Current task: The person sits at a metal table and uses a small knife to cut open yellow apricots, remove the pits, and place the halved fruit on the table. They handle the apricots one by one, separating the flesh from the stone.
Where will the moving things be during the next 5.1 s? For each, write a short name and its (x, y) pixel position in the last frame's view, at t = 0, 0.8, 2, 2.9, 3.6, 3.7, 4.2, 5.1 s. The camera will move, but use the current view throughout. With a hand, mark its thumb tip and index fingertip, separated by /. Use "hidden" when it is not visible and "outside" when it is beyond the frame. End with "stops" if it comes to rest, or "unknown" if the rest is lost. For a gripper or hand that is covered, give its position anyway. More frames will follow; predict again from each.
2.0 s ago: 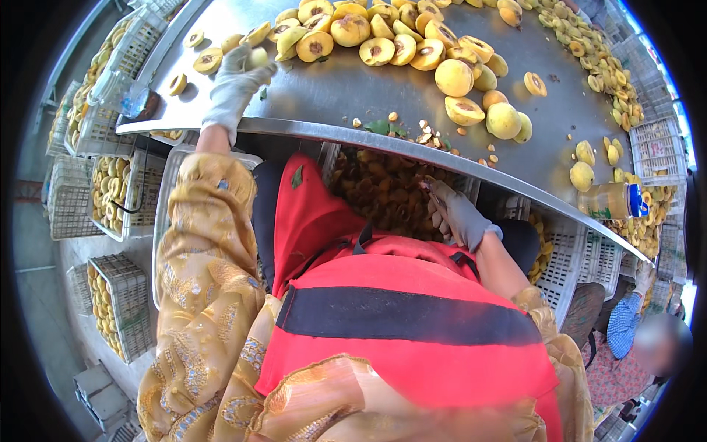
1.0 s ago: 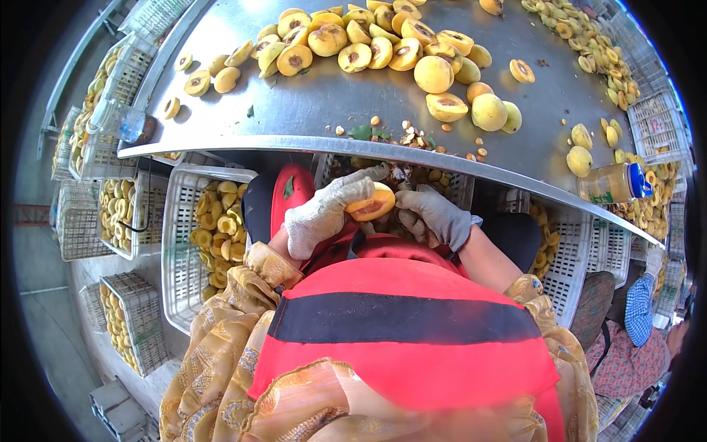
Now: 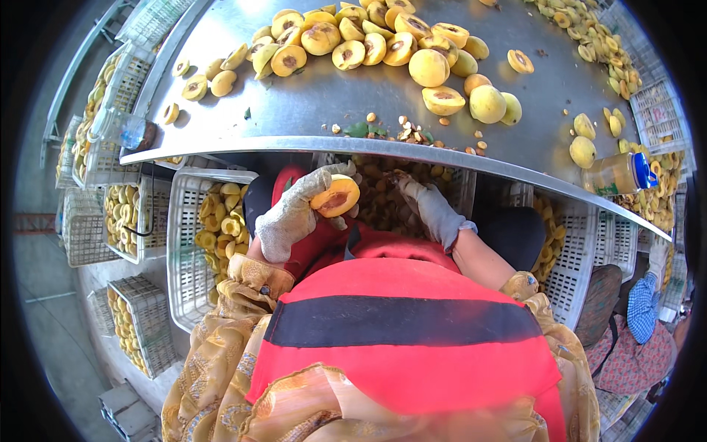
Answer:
metal loop pitting knife: (400, 183) (383, 171) (361, 175) (367, 172) (369, 191) (366, 192) (408, 187) (449, 173)
yellow apricot half: (336, 197) (348, 163) (342, 134) (344, 133) (356, 172) (355, 173) (356, 133) hidden
yellow apricot half: (194, 88) (194, 88) (194, 88) (194, 88) (194, 88) (194, 88) (194, 88) (211, 86)
left hand: (320, 170)/(351, 175) (318, 143)/(345, 126) (350, 125)/(345, 110) (362, 139)/(355, 106) (365, 146)/(389, 143) (367, 149)/(391, 145) (316, 98)/(357, 88) (219, 75)/(199, 75)
right hand: (402, 172)/(391, 178) (382, 194)/(388, 194) (345, 190)/(349, 190) (353, 193)/(351, 190) (367, 222)/(377, 228) (366, 224)/(376, 230) (428, 215)/(437, 220) (439, 192)/(441, 197)

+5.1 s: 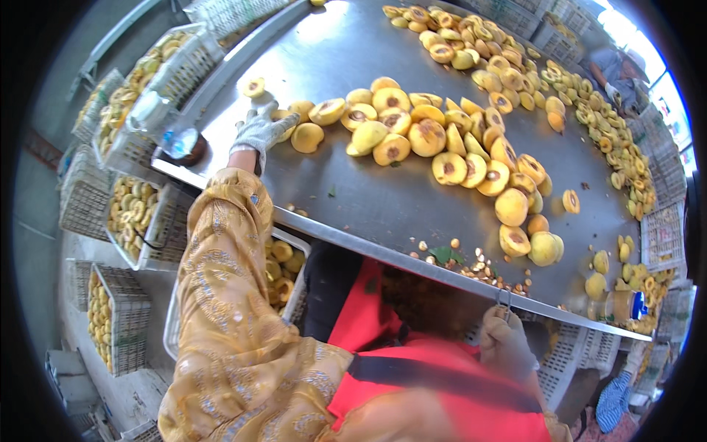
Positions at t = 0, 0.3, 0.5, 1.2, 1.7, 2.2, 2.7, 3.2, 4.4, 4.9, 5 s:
metal loop pitting knife: (503, 307) (488, 305) (487, 314) (518, 266) (500, 265) (469, 290) (469, 297) (479, 304) (484, 329) (479, 328) (487, 330)
yellow apricot half: hidden (361, 144) (415, 191) (472, 254) (470, 262) (478, 270) (469, 266) (478, 274) (477, 296) (488, 305) (495, 305)
yellow apricot half: (281, 124) (306, 136) (322, 144) (424, 204) stops
yellow apricot half: (307, 137) (379, 180) (421, 235) hidden hidden hidden hidden hidden (459, 251) stops
pale yellow apricot half: (356, 148) (395, 192) (434, 249) hidden hidden (499, 271) stops
yellow apricot half: (370, 135) (395, 147) (437, 182) (468, 218) stops
yellow apricot half: (391, 150) (423, 187) (461, 220) (492, 239) stops
left hand: (297, 118)/(271, 104) (371, 164)/(353, 126) (416, 213)/(414, 167) (471, 235)/(462, 209) (461, 244)/(466, 228) (484, 285)/(472, 234) (473, 263)/(470, 237) (482, 282)/(487, 257) (488, 308)/(487, 271) (502, 302)/(499, 275) (502, 298)/(501, 270)
right hand: (491, 321)/(490, 325) (474, 325)/(476, 328) (471, 329)/(474, 333) (508, 277)/(498, 281) (490, 286)/(492, 283) (454, 317)/(446, 305) (455, 316)/(450, 310) (461, 329)/(455, 325) (470, 352)/(476, 359) (464, 352)/(470, 358) (475, 353)/(483, 357)

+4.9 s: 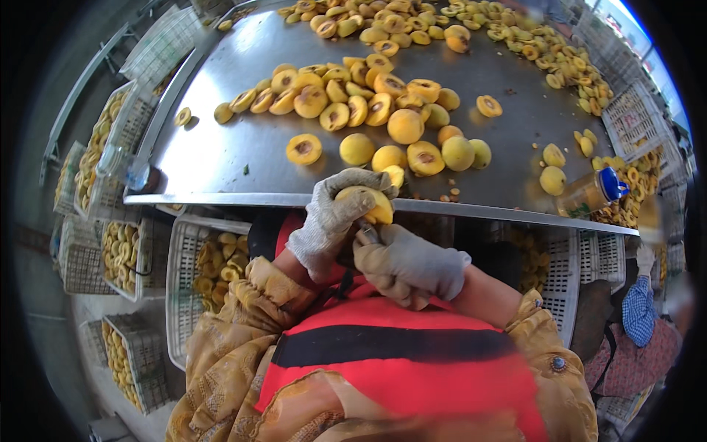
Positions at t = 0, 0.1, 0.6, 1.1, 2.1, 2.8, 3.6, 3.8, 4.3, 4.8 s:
metal loop pitting knife: (368, 232) (368, 228) (355, 259) (377, 229) (389, 220) (378, 221) (372, 232) (365, 237) (367, 233) (387, 233)
yellow apricot half: (367, 206) (370, 202) (306, 197) hidden hidden hidden hidden hidden hidden hidden
yellow apricot half: (304, 149) (304, 149) (304, 149) (304, 149) (346, 213) (351, 208) (350, 205) (357, 217) (361, 226) (310, 197)
left hand: (363, 193)/(379, 179) (352, 185)/(375, 172) (264, 173)/(297, 167) (276, 151)/(247, 125) (347, 202)/(345, 181) (317, 190)/(343, 171) (354, 208)/(351, 178) (349, 193)/(366, 186) (377, 194)/(382, 208) (278, 168)/(307, 166)
right hand: (361, 261)/(372, 266) (364, 255)/(379, 260) (359, 287)/(368, 286) (392, 240)/(393, 254) (395, 227)/(390, 255) (376, 240)/(381, 234) (358, 245)/(360, 244) (357, 243)/(363, 246) (367, 261)/(377, 265) (391, 271)/(398, 274)

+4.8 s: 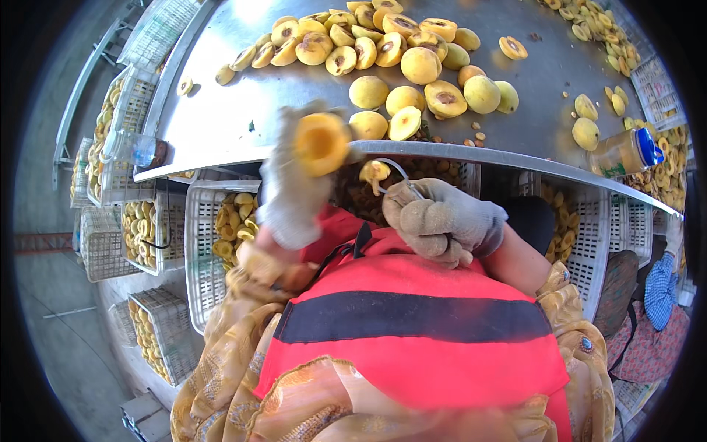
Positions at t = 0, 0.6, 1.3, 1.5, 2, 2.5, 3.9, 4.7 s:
metal loop pitting knife: (404, 180) (448, 184) (403, 132) (389, 137) (382, 166) (377, 172) (391, 185) (438, 174)
yellow apricot half: (368, 126) (377, 120) (352, 116) (354, 128) (349, 150) (348, 145) hidden (261, 179)
left hand: (280, 114)/(315, 110) (373, 137)/(381, 124) (302, 94)/(349, 86) (313, 112)/(346, 93) (335, 125)/(355, 112) (368, 135)/(358, 118) (415, 131)/(410, 133) (255, 151)/(265, 142)
right hand: (408, 224)/(417, 228) (444, 214)/(451, 222) (395, 165)/(411, 172) (382, 162)/(389, 166) (375, 188)/(379, 186) (368, 188)/(366, 182) (382, 191)/(385, 189) (427, 205)/(440, 216)

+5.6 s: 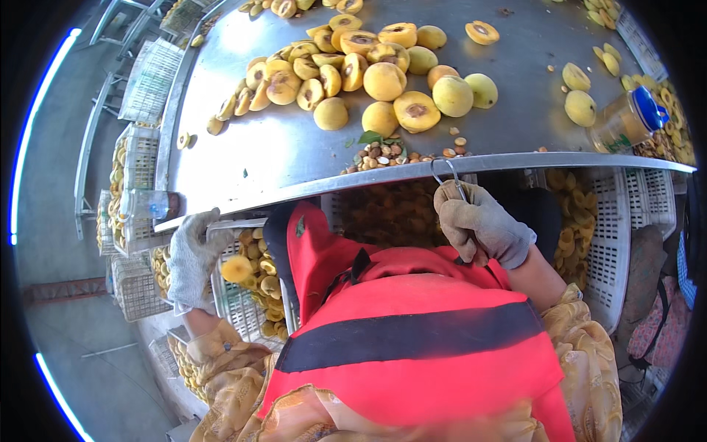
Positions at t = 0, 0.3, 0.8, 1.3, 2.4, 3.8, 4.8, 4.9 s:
metal loop pitting knife: (452, 181) (436, 190) (410, 183) (364, 181) (361, 218) (378, 140) (358, 196) (359, 197)
yellow apricot half: (330, 114) (328, 117) (304, 144) (339, 172) (359, 198) hidden hidden hidden
yellow apricot half: (310, 94) (310, 94) (310, 94) (310, 94) (310, 94) (349, 164) (349, 183) (350, 183)
left hand: (226, 233)/(216, 208) (336, 119)/(322, 91) (283, 142)/(305, 115) (302, 162)/(324, 132) (325, 168)/(359, 158) (332, 147)/(347, 126) (327, 158)/(342, 144) (330, 158)/(346, 144)
right hand: (441, 211)/(449, 216) (429, 225)/(442, 231) (396, 210)/(407, 216) (352, 211)/(357, 209) (359, 250)/(381, 255) (370, 167)/(373, 193) (349, 221)/(359, 239) (351, 222)/(362, 240)

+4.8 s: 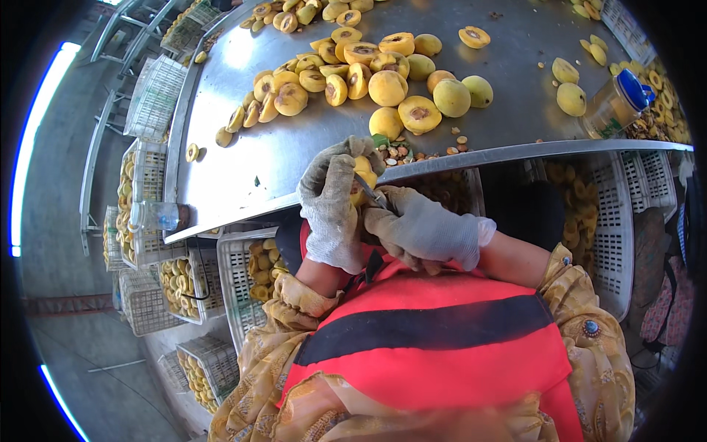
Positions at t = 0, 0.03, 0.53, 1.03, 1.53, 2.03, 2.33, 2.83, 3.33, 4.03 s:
metal loop pitting knife: (371, 192) (372, 193) (376, 206) (377, 216) (401, 225) (446, 195) (455, 184) (380, 150) (382, 153) (372, 186)
yellow apricot half: (387, 123) (387, 123) (387, 123) (387, 123) (387, 123) (393, 149) (353, 144) (347, 149) (335, 155) (347, 168)
yellow apricot half: (362, 180) (363, 180) (368, 177) (371, 196) hidden hidden hidden hidden hidden hidden
left hand: (342, 157)/(354, 143) (345, 156)/(358, 144) (351, 153)/(363, 144) (355, 166)/(373, 162) (294, 158)/(277, 134) (397, 158)/(390, 148) (321, 132)/(372, 133) (325, 128)/(344, 130) (290, 150)/(327, 121) (348, 148)/(354, 133)
right hand: (364, 216)/(374, 233) (366, 216)/(377, 234) (369, 224)/(385, 239) (386, 244)/(401, 252) (413, 242)/(411, 235) (447, 216)/(451, 217) (453, 203)/(458, 209) (396, 163)/(390, 152) (382, 173)/(394, 169) (366, 214)/(378, 221)

